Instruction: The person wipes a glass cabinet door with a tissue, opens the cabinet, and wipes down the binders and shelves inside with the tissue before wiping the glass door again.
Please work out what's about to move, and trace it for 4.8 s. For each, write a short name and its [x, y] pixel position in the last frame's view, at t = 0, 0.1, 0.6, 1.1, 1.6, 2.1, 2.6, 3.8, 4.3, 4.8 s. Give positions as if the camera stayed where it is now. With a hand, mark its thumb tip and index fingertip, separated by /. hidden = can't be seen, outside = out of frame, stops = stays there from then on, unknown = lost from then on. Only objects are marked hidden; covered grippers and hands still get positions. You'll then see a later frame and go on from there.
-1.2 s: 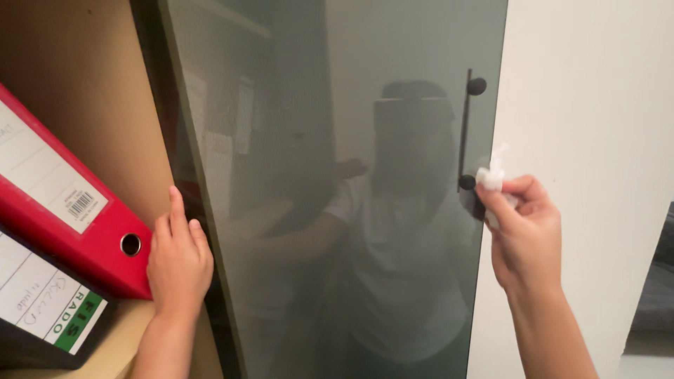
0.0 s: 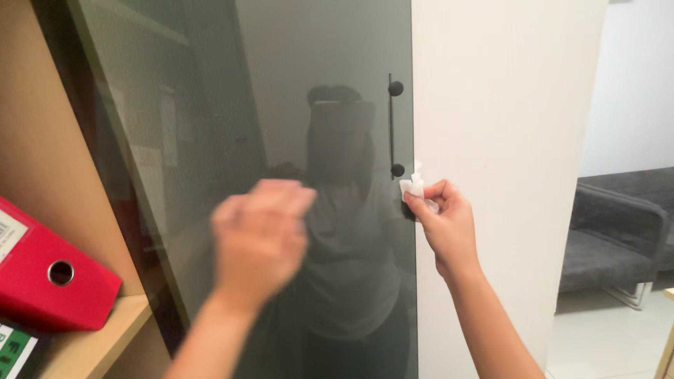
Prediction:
crumpled white tissue: [415, 189] [417, 193] [416, 218] [415, 241] [425, 220] [414, 289] [429, 219] hidden [418, 293] hidden
left hand: [292, 222]/[302, 193] [348, 230]/[365, 199] [422, 212]/[431, 194] [418, 204]/[425, 189] [417, 208]/[418, 194] [417, 207]/[419, 195] [417, 210]/[413, 198] [424, 243]/[427, 221] [414, 253]/[422, 233] [416, 268]/[427, 243]
right hand: [409, 195]/[420, 200] [412, 199]/[420, 199] [416, 237]/[412, 230] [412, 251]/[411, 247] [412, 222]/[409, 217] [412, 298]/[409, 295] [413, 220]/[408, 220] [419, 258]/[413, 260] [416, 302]/[412, 301] [420, 278]/[413, 264]

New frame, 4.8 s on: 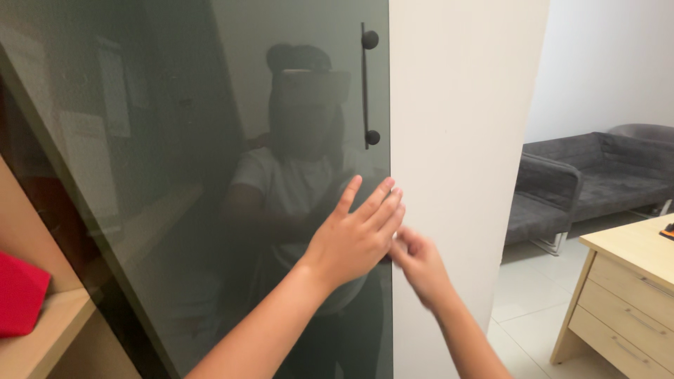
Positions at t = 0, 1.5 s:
left hand: [387, 233]/[396, 207] [338, 366]/[342, 348]
right hand: [389, 244]/[381, 231] [379, 253]/[374, 247]

